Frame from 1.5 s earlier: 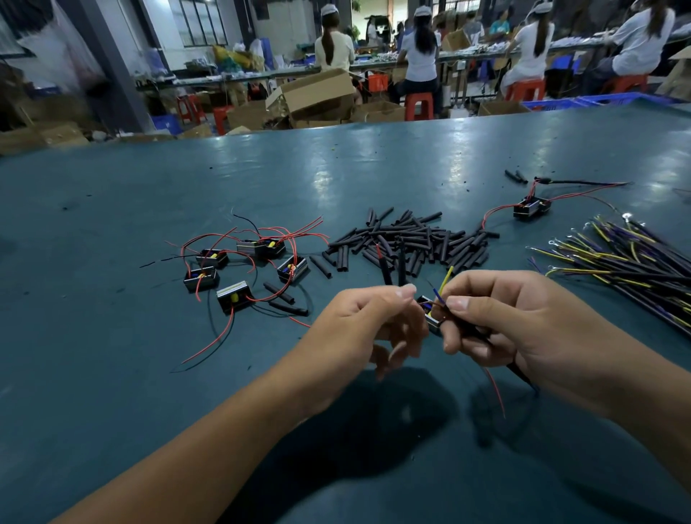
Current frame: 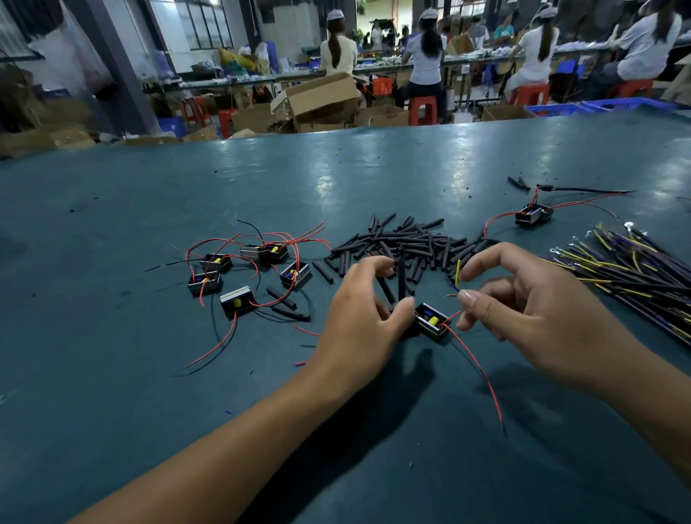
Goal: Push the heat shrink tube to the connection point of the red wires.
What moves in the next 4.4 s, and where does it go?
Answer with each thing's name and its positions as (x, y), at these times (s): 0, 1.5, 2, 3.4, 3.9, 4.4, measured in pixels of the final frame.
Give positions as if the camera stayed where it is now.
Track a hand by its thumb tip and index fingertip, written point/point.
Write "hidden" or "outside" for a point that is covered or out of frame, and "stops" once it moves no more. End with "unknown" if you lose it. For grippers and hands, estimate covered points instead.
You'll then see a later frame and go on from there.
joined pair of black modules with red wires: (430, 321) (437, 355) stops
black cable with yellow and purple wires: (491, 308) (502, 312) (501, 316) (487, 322) (485, 316) (480, 311)
black heat shrink tube on black wires: (402, 279) (406, 310) (406, 309) (416, 321) (422, 309) (424, 308)
left hand: (411, 297)/(398, 263) (417, 325)/(404, 321) (418, 322)/(407, 313) (424, 321)/(423, 323) stops
right hand: (458, 294)/(465, 282) (463, 307)/(454, 310) (456, 315)/(438, 296) (439, 319)/(429, 307) (432, 303)/(441, 305) (436, 302)/(432, 302)

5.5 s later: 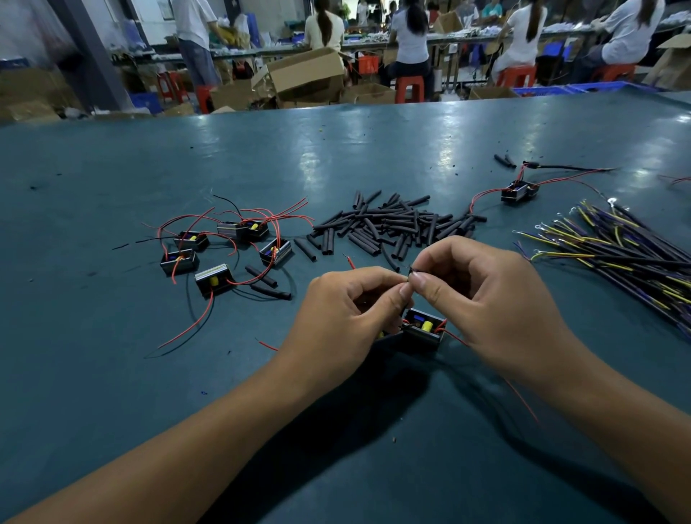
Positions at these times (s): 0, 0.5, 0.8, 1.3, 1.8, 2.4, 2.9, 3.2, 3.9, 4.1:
joined pair of black modules with red wires: (417, 327) (410, 333) (405, 335) (402, 336) (396, 337) (394, 337) (387, 339) (394, 340) stops
black cable with yellow and purple wires: (462, 281) (460, 286) (454, 293) (447, 297) (443, 298) (441, 300) (438, 308) (450, 300) (448, 305) (445, 305)
black heat shrink tube on black wires: (407, 294) (402, 302) (398, 306) (394, 312) (393, 310) (392, 313) (390, 321) (394, 313) (392, 319) (390, 319)
black heat shrink tube on red wires: hidden hidden hidden hidden (374, 312) (377, 318) (379, 323) (367, 300) (376, 318) (375, 320)
left hand: (406, 286)/(414, 292) (394, 272)/(400, 266) (400, 272)/(397, 282) (395, 272)/(385, 287) (376, 279)/(386, 292) (392, 285)/(384, 288) (382, 298)/(378, 320) (383, 298)/(381, 283) (386, 278)/(380, 283) (387, 279)/(379, 284)
right hand: (410, 279)/(414, 282) (409, 278)/(415, 283) (408, 286)/(408, 286) (407, 290)/(402, 287) (409, 292)/(408, 290) (408, 295)/(405, 293) (399, 306)/(398, 305) stops

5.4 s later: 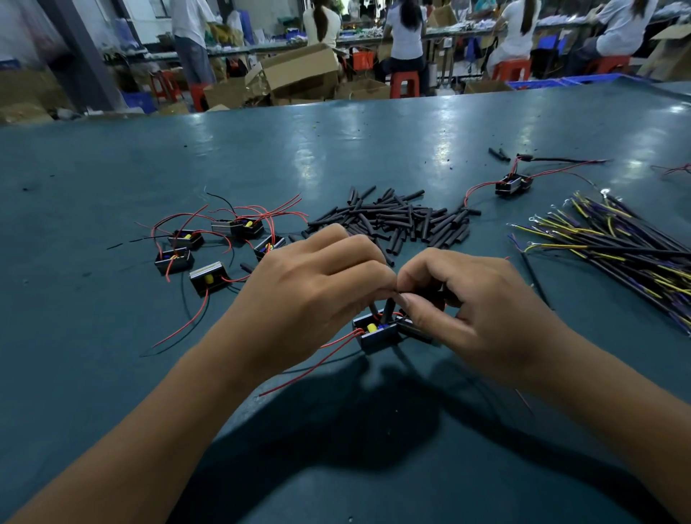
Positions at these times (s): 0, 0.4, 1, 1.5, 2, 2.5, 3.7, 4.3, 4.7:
joined pair of black modules with red wires: (389, 332) (388, 332) (409, 325) (410, 326) (415, 325) (402, 330) (426, 340) (419, 347) (412, 347)
black cable with yellow and purple wires: (441, 294) (436, 294) (455, 286) (472, 270) (471, 321) (468, 311) (488, 326) (481, 333) (474, 337)
black heat shrink tube on black wires: (389, 310) (388, 308) (396, 286) (402, 291) (409, 301) (403, 302) (421, 312) (421, 323) (416, 318)
black heat shrink tube on red wires: (374, 311) (374, 312) hidden hidden hidden (377, 302) (411, 317) (409, 325) (406, 318)
left hand: (388, 271)/(379, 276) (383, 281)/(378, 288) (409, 311)/(399, 292) (403, 303)/(396, 299) (406, 317)/(406, 309) (367, 274)/(368, 279) (416, 285)/(424, 318) (428, 296)/(421, 308) (424, 293)/(414, 301)
right hand: (401, 297)/(399, 297) (402, 295)/(402, 293) (408, 288)/(408, 279) (421, 271)/(414, 245) (435, 272)/(411, 286) (426, 281)/(429, 292) (432, 299)/(449, 308) (420, 300)/(429, 307) (414, 290)/(415, 308)

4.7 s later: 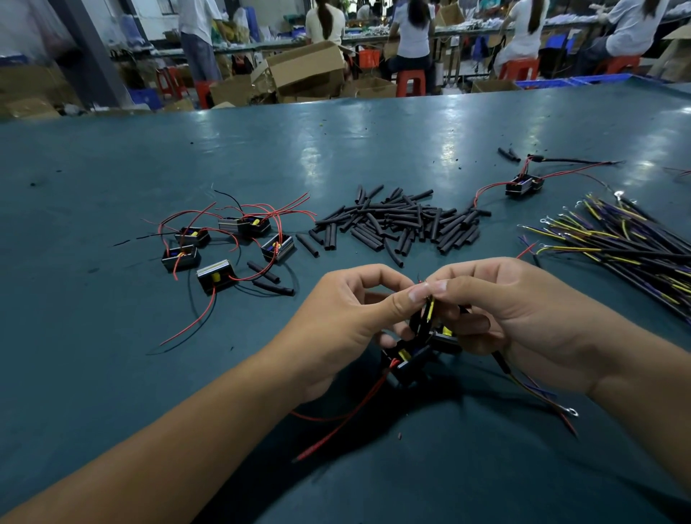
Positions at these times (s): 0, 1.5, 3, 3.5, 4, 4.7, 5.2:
joined pair of black modules with red wires: (421, 350) (429, 340) (424, 343) (427, 343) (427, 341) (429, 338) (430, 336)
black cable with yellow and purple wires: (486, 341) (500, 323) (493, 324) (501, 326) (499, 317) (492, 313) (481, 317)
black heat shrink tube on red wires: (416, 321) (424, 323) stops
left hand: (434, 295)/(424, 304) (425, 300)/(428, 314) (426, 306)/(425, 293) (431, 301)/(431, 302) (433, 299)/(431, 298) (437, 300)/(434, 282) (432, 301)/(428, 293)
right hand: (424, 292)/(425, 310) (431, 296)/(436, 302) (430, 291)/(436, 305) (433, 291)/(440, 294) (435, 288)/(439, 295) (432, 292)/(436, 298) (427, 288)/(434, 302)

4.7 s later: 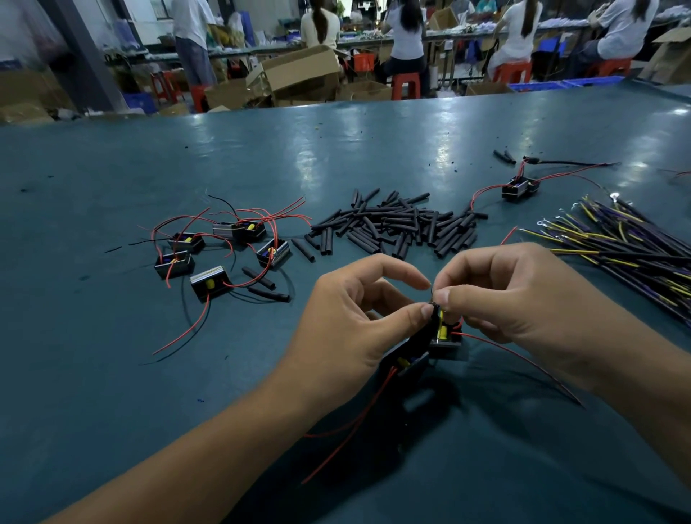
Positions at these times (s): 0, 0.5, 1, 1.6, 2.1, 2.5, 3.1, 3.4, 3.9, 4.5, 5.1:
joined pair of black modules with red wires: (426, 348) (428, 346) (421, 352) (420, 356) (416, 354) (419, 355) (417, 358) (415, 359) (417, 361) (416, 360) (409, 365)
black cable with yellow and purple wires: (491, 322) (479, 326) (473, 323) (470, 306) (465, 309) (468, 303) (466, 306) (465, 309) (467, 309) (466, 308) (464, 327)
black heat shrink tube on red wires: (425, 331) (425, 329) (423, 332) (422, 336) (416, 341) (421, 337) (418, 341) (414, 345) (419, 344) (418, 345) (410, 355)
left hand: (435, 309)/(431, 291) (429, 310)/(425, 301) (414, 290)/(419, 276) (414, 295)/(406, 298) (410, 309)/(402, 328) (399, 300)/(415, 285) (410, 307)/(403, 306) (408, 312)/(400, 329) (409, 320)/(408, 303) (404, 314)/(401, 317) (397, 340)/(398, 351)
right hand: (430, 300)/(433, 307) (424, 296)/(431, 311) (425, 303)/(430, 319) (420, 312)/(427, 325) (409, 319)/(419, 328) (418, 316)/(424, 325) (415, 319)/(425, 328) (411, 323)/(421, 333) (416, 321)/(424, 331) (415, 321)/(425, 330) (412, 338)/(421, 346)

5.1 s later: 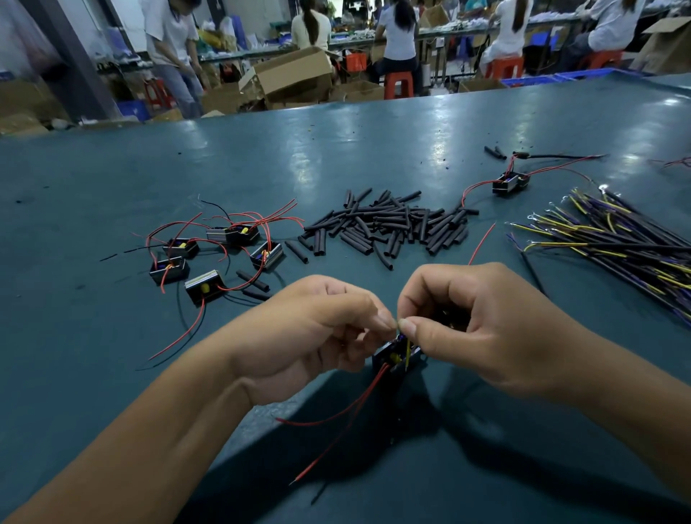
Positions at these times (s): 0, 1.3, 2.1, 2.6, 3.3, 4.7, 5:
joined pair of black modules with red wires: (399, 357) (405, 350) (415, 359) (416, 358) (411, 363) stops
black cable with yellow and purple wires: (451, 318) (451, 297) (451, 297) (453, 296) (446, 303) (454, 298) (452, 298)
black heat shrink tube on red wires: (399, 347) (405, 336) (410, 336) (410, 335) (407, 347) (411, 340) (410, 341)
left hand: (387, 333)/(388, 343) (396, 301)/(389, 321) (387, 290)/(387, 298) (401, 294)/(395, 296) (387, 312)/(394, 327) (398, 293)/(389, 294) (402, 305)/(391, 314)
right hand: (401, 331)/(411, 338) (397, 311)/(413, 322) (410, 306)/(415, 316) (408, 306)/(413, 316) (404, 318)/(409, 329) (410, 313)/(417, 321) (408, 313)/(417, 323)

